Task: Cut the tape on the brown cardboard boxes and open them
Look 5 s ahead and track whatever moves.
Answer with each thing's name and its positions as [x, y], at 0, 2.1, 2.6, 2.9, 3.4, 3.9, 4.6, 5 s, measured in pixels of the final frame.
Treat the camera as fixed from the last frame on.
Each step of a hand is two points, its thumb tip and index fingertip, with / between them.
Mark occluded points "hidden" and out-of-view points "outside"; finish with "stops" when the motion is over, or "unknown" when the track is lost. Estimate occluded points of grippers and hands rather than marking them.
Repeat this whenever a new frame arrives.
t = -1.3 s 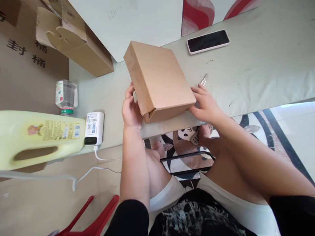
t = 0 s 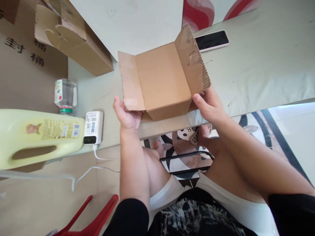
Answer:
brown cardboard box: [162, 80] [159, 96] [173, 113] [173, 111] [172, 107] [153, 80] outside hidden
left hand: [111, 94]/[137, 84] [125, 93]/[131, 96] [147, 101]/[145, 105] [149, 101]/[146, 104] [146, 100]/[145, 97] [113, 90]/[120, 88] [108, 88]/[123, 89] [108, 86]/[122, 87]
right hand: [194, 96]/[188, 85] [208, 83]/[202, 92] [210, 86]/[203, 95] [201, 92]/[200, 88] [212, 81]/[218, 67] [184, 102]/[189, 105] outside [294, 10]/[292, 2]

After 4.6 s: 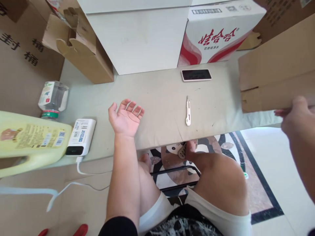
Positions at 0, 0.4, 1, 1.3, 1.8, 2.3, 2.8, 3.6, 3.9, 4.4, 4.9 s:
brown cardboard box: [81, 49] [81, 49] [81, 49] [88, 56] [133, 116] [158, 115] [162, 123] [169, 126] [170, 126] stops
left hand: [115, 101]/[128, 103] [116, 99]/[128, 101] [87, 111]/[100, 110] [80, 112]/[92, 112] [69, 123]/[77, 119] [104, 109]/[123, 106] [130, 106]/[128, 111] [140, 116]/[146, 113] [137, 114]/[145, 112] [140, 115]/[147, 114] [143, 116]/[150, 114]
right hand: [292, 98]/[290, 97] [250, 70]/[249, 65] [126, 77]/[119, 72] [88, 65]/[86, 68] [161, 132]/[152, 140] [189, 129]/[183, 122] [195, 139]/[186, 125] [203, 150]/[196, 144] [211, 149]/[202, 149] [206, 145]/[196, 136] [210, 144]/[200, 143]

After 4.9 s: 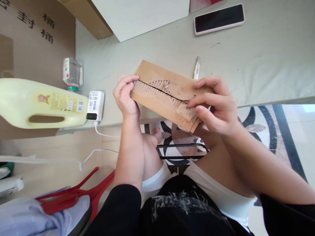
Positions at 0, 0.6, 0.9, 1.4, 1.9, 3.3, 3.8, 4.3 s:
brown cardboard box: [168, 96] [181, 100] [180, 97] [173, 86] [167, 86] [167, 89] [165, 33] [184, 59]
left hand: [129, 81]/[137, 80] [136, 85]/[142, 81] [133, 83]/[141, 82] [130, 80]/[141, 79] [128, 81]/[140, 81] [120, 84]/[127, 76] [131, 73]/[143, 77] [167, 104]/[163, 109]
right hand: [194, 109]/[188, 110] [207, 102]/[194, 96] [205, 101]/[194, 95] [201, 106]/[193, 105] [200, 106]/[190, 102] [222, 83]/[212, 72] [182, 107]/[177, 79] [208, 86]/[199, 76]

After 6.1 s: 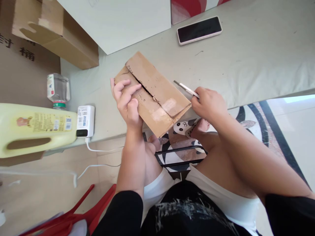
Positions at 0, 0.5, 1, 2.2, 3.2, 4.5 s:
brown cardboard box: [152, 94] [152, 94] [152, 94] [152, 93] [153, 93] [148, 85]
white utility knife: [188, 90] [218, 99] hidden [200, 140] [243, 88] [195, 83]
right hand: [195, 98]/[193, 98] [209, 108]/[209, 106] unknown

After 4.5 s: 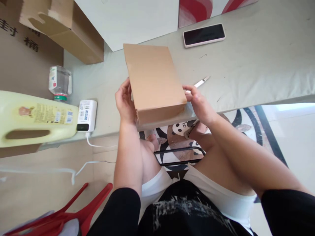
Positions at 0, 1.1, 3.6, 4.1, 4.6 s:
brown cardboard box: [155, 82] [154, 77] hidden [167, 111] [162, 66]
right hand: [191, 95]/[177, 89] [186, 97]/[189, 80] unknown

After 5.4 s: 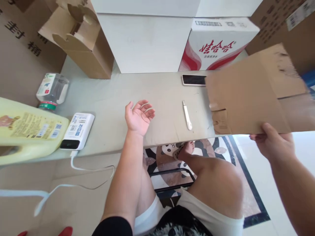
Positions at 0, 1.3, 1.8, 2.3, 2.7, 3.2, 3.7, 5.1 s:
brown cardboard box: [81, 45] [81, 45] [96, 65] [147, 117] [161, 118] [161, 120] [154, 97] [156, 114]
left hand: [131, 100]/[145, 102] [96, 105]/[105, 105] [79, 116]/[86, 116] [90, 103]/[108, 95] [130, 104]/[128, 105] [131, 108]/[138, 103] [126, 101]/[124, 100] [137, 100]/[133, 97]
right hand: [257, 126]/[265, 123] [112, 74]/[104, 70] [102, 74]/[97, 74] [189, 134]/[185, 122] [193, 135]/[202, 113] [188, 137]/[189, 118] [182, 133]/[176, 116] [180, 140]/[179, 126]

